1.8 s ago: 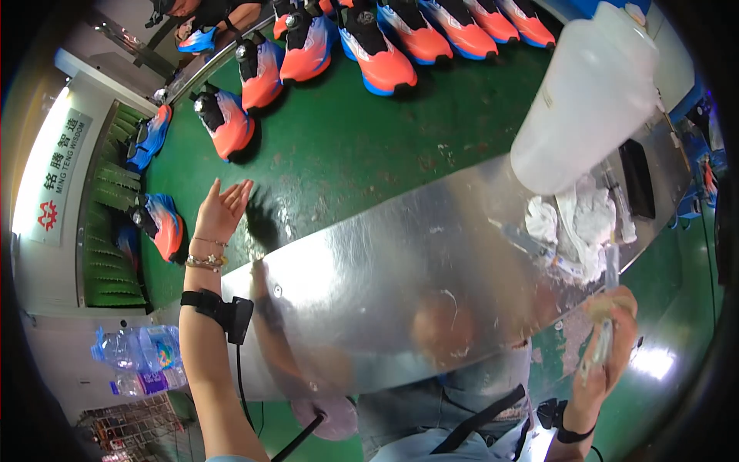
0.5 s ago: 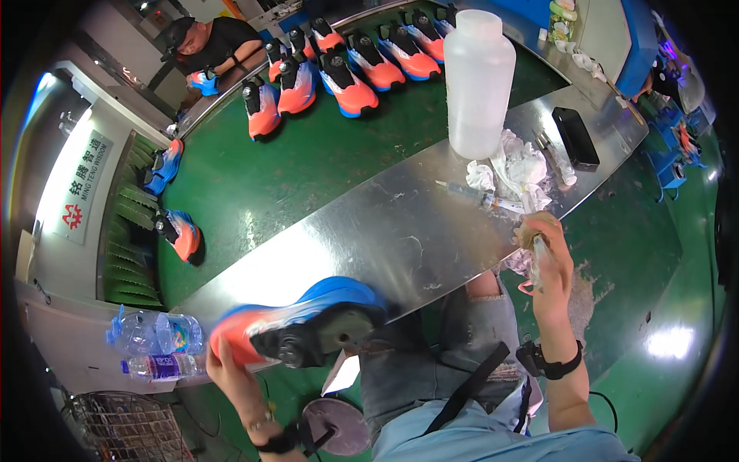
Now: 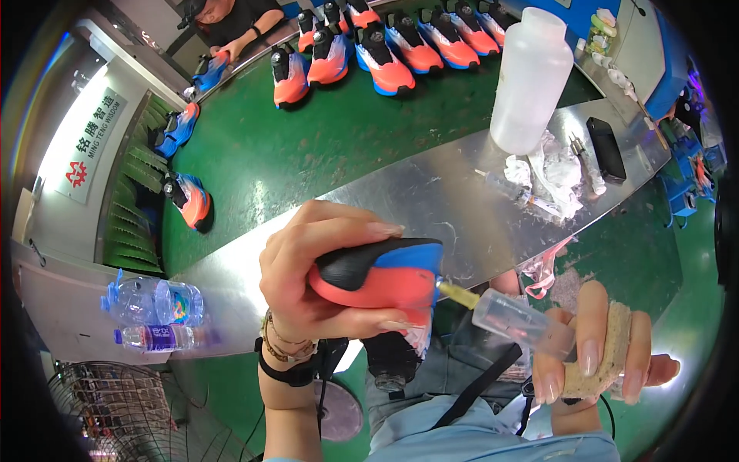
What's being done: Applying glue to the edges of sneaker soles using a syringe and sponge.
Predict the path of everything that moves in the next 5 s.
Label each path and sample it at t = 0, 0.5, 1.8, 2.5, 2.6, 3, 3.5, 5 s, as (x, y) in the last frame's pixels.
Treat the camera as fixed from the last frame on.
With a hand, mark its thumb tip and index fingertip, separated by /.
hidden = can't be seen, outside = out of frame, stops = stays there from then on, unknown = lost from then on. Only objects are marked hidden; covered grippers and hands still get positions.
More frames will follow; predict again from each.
coral and blue sneaker: (381, 289) (394, 251) (347, 234) (338, 248) (337, 252) (355, 285) (375, 296) (408, 253)
clear syringe with yellow needle: (525, 325) (520, 307) (457, 301) (453, 272) (447, 271) (436, 262) (440, 300) (528, 333)
tan sponge block: (600, 358) (596, 326) (490, 312) (474, 286) (467, 287) (456, 278) (464, 317) (550, 387)
left hand: (417, 318)/(376, 225) (421, 333)/(402, 202) (276, 165)/(260, 136) (258, 194)/(257, 191) (260, 222)/(253, 210) (297, 344)/(300, 333) (370, 384)/(369, 362) (460, 286)/(467, 233)
right hand: (671, 358)/(620, 396) (661, 296)/(610, 371) (548, 331)/(503, 345) (529, 301)/(481, 333) (523, 298)/(474, 333) (503, 296)/(460, 324) (528, 316)/(476, 364) (538, 436)/(528, 431)

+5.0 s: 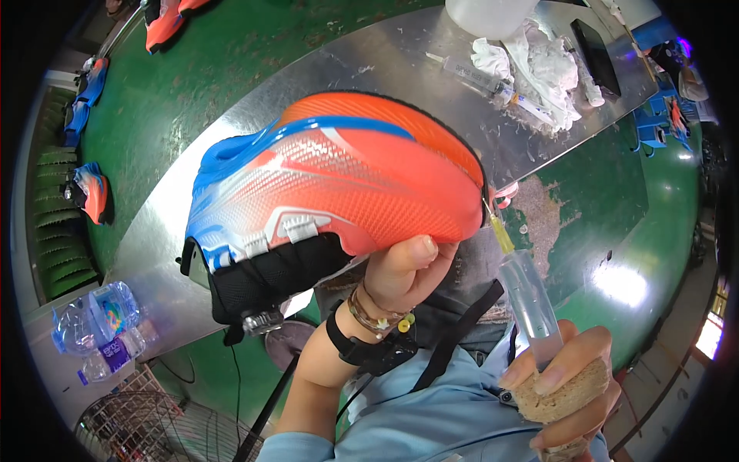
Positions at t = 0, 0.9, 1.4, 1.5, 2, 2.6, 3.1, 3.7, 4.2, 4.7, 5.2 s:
coral and blue sneaker: (329, 196) (350, 147) (359, 144) (354, 144) (328, 159) (214, 111) (102, 159) (92, 161) stops
coral and blue sneaker: (163, 25) (163, 25) (163, 25) (163, 25) (163, 25) (163, 25) (163, 25) (154, 27) (156, 178) (232, 290) (201, 425)
clear syringe with yellow needle: (531, 306) (474, 308) (471, 310) (468, 311) (569, 201) (616, 139) (525, 168) (571, 151) (598, 136) (585, 169) (544, 337)
tan sponge block: (562, 390) (492, 396) (490, 388) (488, 389) (559, 277) (602, 183) (519, 184) (571, 143) (600, 154) (586, 144) (632, 374)
left hand: (428, 250)/(425, 146) (388, 164)/(428, 159) (379, 168)/(419, 166) (382, 172)/(421, 169) (372, 187)/(413, 185) (246, 133)/(291, 122) (101, 192)/(111, 195) (141, 52)/(150, 61) (147, 270)/(160, 247) (177, 339)/(179, 316) (294, 408)/(110, 269)
right hand: outside/(533, 444) (495, 457)/(473, 413) (472, 411)/(481, 401) (476, 413)/(479, 403) (492, 390)/(502, 322) (521, 265)/(557, 208) (492, 229)/(494, 177) (567, 185)/(552, 162) (604, 220)/(571, 176) (606, 177)/(571, 157) unknown

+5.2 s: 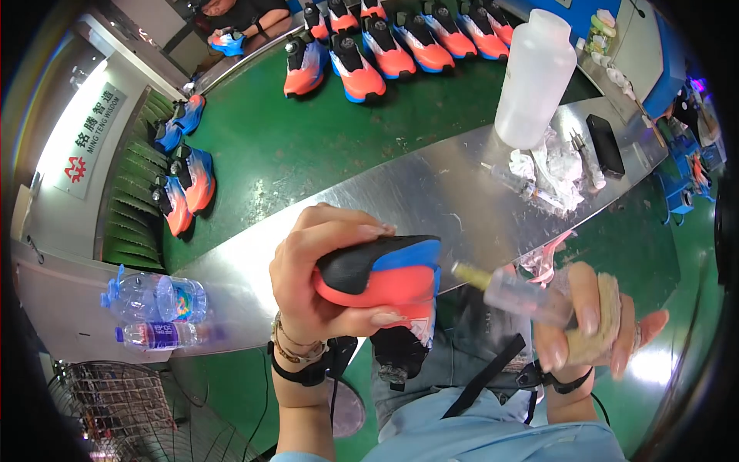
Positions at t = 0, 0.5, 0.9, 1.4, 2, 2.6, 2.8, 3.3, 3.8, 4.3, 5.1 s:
coral and blue sneaker: (387, 289) (394, 234) (399, 192) (372, 209) (340, 239) (339, 247) (351, 266) (378, 283) (390, 276) (420, 250) (424, 213)
clear syringe with yellow needle: (531, 300) (525, 300) (490, 273) (450, 270) (461, 285) (450, 253) (445, 248) (450, 275) (484, 306) (538, 326) (512, 309)
tan sponge block: (595, 323) (597, 314) (550, 294) (496, 284) (494, 296) (472, 271) (466, 265) (473, 291) (515, 324) (580, 377) (525, 373)
right hand: (665, 298)/(617, 365) (659, 279)/(606, 364) (622, 291)/(565, 345) (574, 288)/(518, 324) (561, 287)/(512, 336) (519, 281)/(485, 316) (515, 270)/(480, 312) (526, 288)/(493, 334) (592, 319)/(524, 372) (568, 396)/(566, 402) (535, 428)/(502, 410)

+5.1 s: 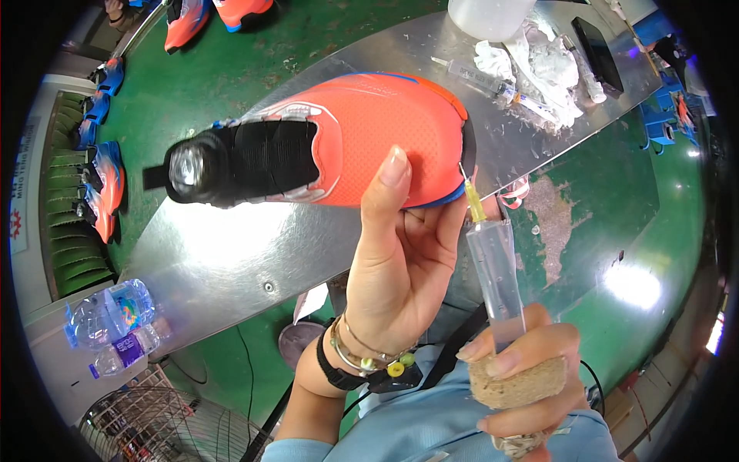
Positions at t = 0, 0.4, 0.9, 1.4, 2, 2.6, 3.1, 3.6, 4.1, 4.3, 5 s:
coral and blue sneaker: (329, 144) (339, 136) (188, 106) (121, 166) stops
coral and blue sneaker: (186, 23) (186, 23) (186, 23) (186, 23) (174, 44) (278, 311) (271, 380) (317, 344) (268, 295) (205, 236) (277, 144)
clear syringe with yellow needle: (499, 281) (489, 280) (589, 223) (586, 107) (595, 120) (582, 139) (591, 240) (539, 343) (519, 306) (493, 268) (462, 269)
tan sponge block: (520, 382) (502, 366) (595, 275) (591, 136) (605, 150) (585, 124) (655, 310) (656, 360) (626, 353) (594, 315) (517, 287)
left hand: (388, 160)/(414, 138) (394, 148)/(426, 145) (193, 114)/(231, 103) (145, 98)/(162, 94) (159, 79)/(168, 81) (234, 359)/(233, 340) (266, 326)/(159, 201) (409, 417)/(255, 225) (321, 393)/(202, 156) (233, 347)/(168, 110) (128, 136)/(131, 101)
right hand: outside/(487, 430) (493, 452)/(472, 410) (597, 373)/(557, 334) (604, 192)/(573, 190) (641, 212)/(598, 206) (597, 163)/(570, 164) unknown

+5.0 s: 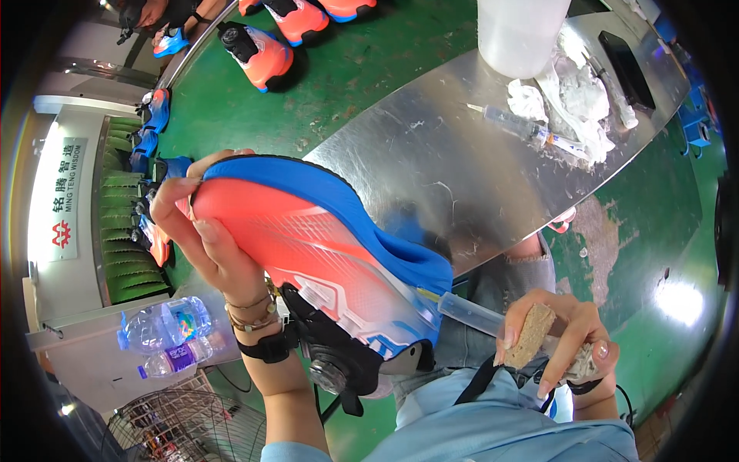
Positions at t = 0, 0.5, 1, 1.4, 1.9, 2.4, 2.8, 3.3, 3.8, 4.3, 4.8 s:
coral and blue sneaker: (323, 260) (349, 246) (344, 267) (380, 298) (390, 297) (410, 281) (420, 255) (413, 232) (424, 236) (339, 177) (186, 191)
clear syringe with yellow needle: (483, 319) (483, 292) (461, 281) (453, 304) (493, 348) (557, 346) (573, 326) (553, 316) (541, 322) (612, 310) (607, 179)
tan sponge block: (529, 336) (513, 316) (486, 307) (478, 330) (527, 376) (593, 398) (596, 386) (562, 389) (546, 390) (601, 376) (616, 212)
left hand: (198, 215)/(191, 173) (233, 171)/(222, 146) (249, 303)/(259, 288) (385, 384)/(385, 360) (423, 386)/(442, 344) (462, 333)/(482, 256) (488, 277)/(500, 217) (483, 237)/(500, 221) (474, 232)/(497, 223) (364, 184)/(403, 178) (238, 150)/(251, 141)
right hand: (618, 339)/(541, 391) (583, 341)/(522, 372) (540, 343)/(496, 365) (539, 355)/(492, 380) (592, 396)/(528, 430) (592, 452)/(577, 457) (629, 448)/(563, 442) outside/(527, 440) outside/(515, 433) (568, 457)/(551, 425) (654, 288)/(599, 274)

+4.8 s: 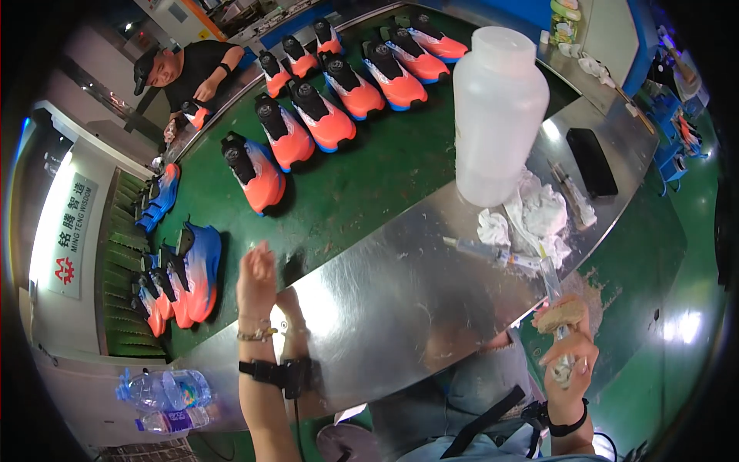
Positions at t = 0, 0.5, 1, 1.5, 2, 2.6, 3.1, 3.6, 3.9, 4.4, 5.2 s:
coral and blue sneaker: (323, 117) (321, 116) (333, 308) (303, 408) hidden (344, 451) (353, 398) (357, 363) (352, 338) (346, 335) (374, 383)
clear syringe with yellow needle: (553, 291) (556, 267) (569, 284) (587, 304) (501, 429) (490, 417) (462, 389) (451, 394) (461, 385) (438, 357) (435, 398)
tan sponge block: (560, 315) (568, 287) (578, 302) (579, 283) outside (562, 447) (518, 416) (486, 409) (489, 398) (456, 376) (460, 415)
left hand: (248, 249)/(260, 242) (321, 129)/(333, 137) (300, 387)/(316, 371) (255, 402)/(256, 385) (370, 433)/(306, 365) (384, 451)/(343, 365) (332, 411)/(287, 340) (274, 324)/(221, 268) (249, 266)/(229, 234) (247, 324)/(241, 310) (364, 452)/(374, 428)
right hand: (591, 367)/(548, 362) (605, 323)/(566, 334) (600, 346)/(564, 347) (605, 302)/(576, 311) unknown

